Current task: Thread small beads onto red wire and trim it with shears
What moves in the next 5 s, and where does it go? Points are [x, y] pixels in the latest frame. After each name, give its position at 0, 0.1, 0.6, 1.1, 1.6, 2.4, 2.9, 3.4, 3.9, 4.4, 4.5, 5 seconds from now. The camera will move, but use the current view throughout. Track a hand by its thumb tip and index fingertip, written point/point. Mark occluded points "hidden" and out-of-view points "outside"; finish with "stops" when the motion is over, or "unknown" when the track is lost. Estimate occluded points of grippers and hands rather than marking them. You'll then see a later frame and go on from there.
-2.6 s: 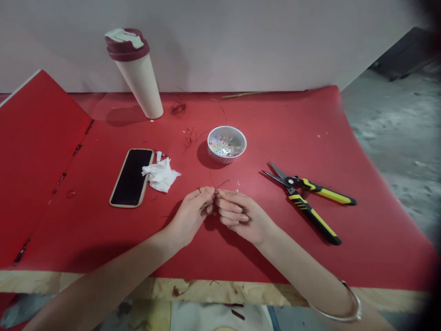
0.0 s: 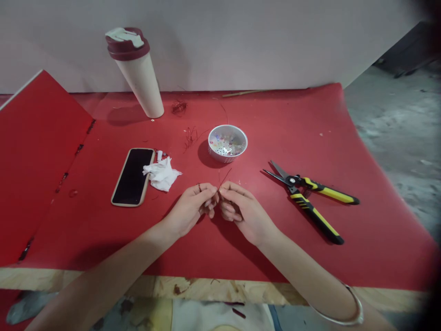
thin red wire with bead: [218, 190] [218, 190] [217, 191] [217, 191] [219, 191] [218, 192] [221, 193] [225, 209] [222, 201] [219, 195] [218, 196] [218, 201]
left hand: [218, 188]/[215, 202] [217, 188]/[215, 201] [216, 189]/[214, 201] [213, 189]/[209, 202] [215, 190]/[209, 202] [216, 191]/[206, 202] [219, 193]/[211, 206] [221, 213]/[216, 225] [219, 198]/[215, 211] [217, 189]/[214, 201] [216, 190]/[212, 202] [217, 195]/[211, 204]
right hand: [219, 189]/[226, 201] [219, 188]/[224, 200] [218, 190]/[224, 201] [221, 189]/[227, 200] [220, 192]/[226, 202] [218, 191]/[226, 201] [220, 194]/[229, 204] [221, 204]/[230, 212] [227, 193]/[229, 208] [218, 197]/[219, 204] [218, 200]/[221, 206] [219, 205]/[225, 214]

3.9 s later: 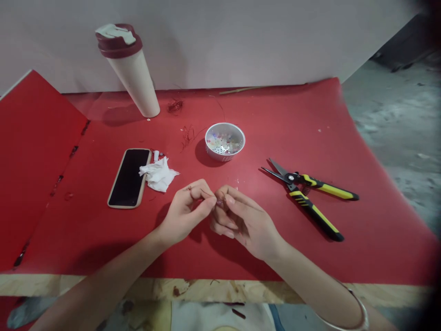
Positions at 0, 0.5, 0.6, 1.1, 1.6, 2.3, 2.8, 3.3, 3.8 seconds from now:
left hand: [216, 199]/[213, 211] [214, 189]/[211, 201] [213, 190]/[209, 203] [214, 195]/[208, 204] [221, 204]/[212, 205] [219, 199]/[217, 209] [213, 196]/[214, 206] [213, 194]/[213, 204] [213, 197]/[214, 207]
right hand: [224, 194]/[226, 208] [216, 197]/[216, 204] [215, 200]/[218, 206] [216, 205]/[223, 214] [218, 202]/[224, 211] [226, 198]/[225, 208] [226, 195]/[223, 206] [221, 199]/[220, 206] [221, 204]/[220, 212]

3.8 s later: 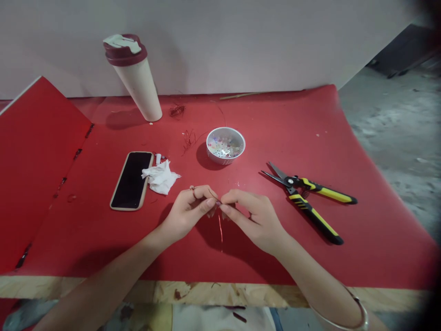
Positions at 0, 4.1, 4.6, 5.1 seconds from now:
yellow and black shears: [305, 193] hidden hidden [303, 204]
thin red wire with bead: [218, 203] [232, 216] [232, 215] [214, 189]
left hand: [215, 200]/[216, 209] [230, 212]/[229, 226] [228, 211]/[228, 222] [213, 188]/[212, 196]

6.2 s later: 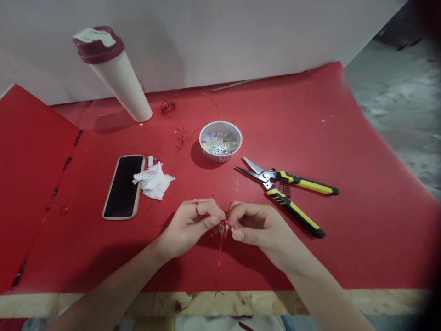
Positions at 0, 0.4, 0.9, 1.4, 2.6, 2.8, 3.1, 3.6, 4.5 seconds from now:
thin red wire with bead: [225, 223] [229, 229] [226, 224] [227, 223] [217, 205] [219, 204] [222, 202] [225, 205] [216, 228]
left hand: [221, 220]/[221, 232] [225, 225]/[223, 239] [224, 219]/[221, 234] [229, 221]/[222, 232] [214, 201]/[215, 213] [217, 202]/[218, 215] [219, 202]/[219, 212] [219, 205]/[223, 218] [229, 234]/[222, 232]
right hand: [228, 235]/[232, 231] [227, 238]/[234, 234] [227, 224]/[234, 227] [228, 214]/[237, 224] [227, 210]/[230, 215] [226, 209]/[230, 215] [226, 207]/[228, 211] [225, 208]/[229, 213] [225, 224]/[215, 213]

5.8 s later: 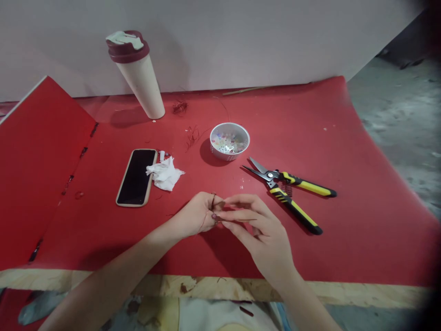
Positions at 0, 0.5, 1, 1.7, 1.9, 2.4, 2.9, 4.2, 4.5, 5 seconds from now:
thin red wire with bead: [214, 216] [216, 222] [215, 218] [217, 222] [218, 226] [217, 227] hidden [217, 230] [218, 226] [215, 222]
left hand: [232, 219]/[213, 218] [215, 226]/[210, 224] [217, 225]/[213, 225] [223, 225]/[213, 225] [218, 228]/[212, 226] [214, 230]/[214, 230] [220, 236]/[212, 233] [218, 237]/[210, 224] [218, 234]/[210, 224] [226, 228]/[210, 221]
right hand: [226, 221]/[216, 216] [227, 227]/[213, 234] [222, 224]/[219, 222] [230, 227]/[223, 235] [231, 229]/[221, 238] [218, 231]/[213, 214] [220, 233]/[211, 247] [214, 233]/[213, 228] [213, 231]/[214, 227] [224, 224]/[224, 204]

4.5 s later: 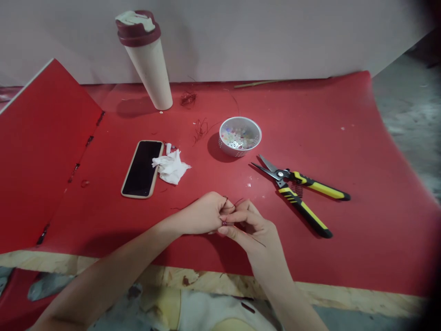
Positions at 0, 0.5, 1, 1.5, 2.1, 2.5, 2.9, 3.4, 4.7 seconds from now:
yellow and black shears: [295, 186] [295, 186] [302, 189] [295, 260] [277, 252] [276, 256] [277, 256] [276, 258] [272, 262]
thin red wire with bead: [225, 222] [222, 218] [218, 211] [217, 214] [221, 224] [223, 232] [223, 229] [222, 231] [226, 237]
left hand: [224, 231]/[216, 219] [233, 225]/[217, 217] [243, 223]/[212, 208] [230, 228]/[214, 216] [231, 239]/[225, 236] [234, 245]/[226, 244] [229, 242]/[228, 245] [233, 245]/[224, 242] [225, 240]/[219, 231]
right hand: [220, 227]/[221, 223] [232, 220]/[232, 200] [284, 195]/[301, 180] [290, 272]/[285, 232] [277, 268]/[267, 227] [270, 270]/[262, 228] [273, 270]/[263, 230] [271, 272]/[263, 231] [267, 272]/[261, 231]

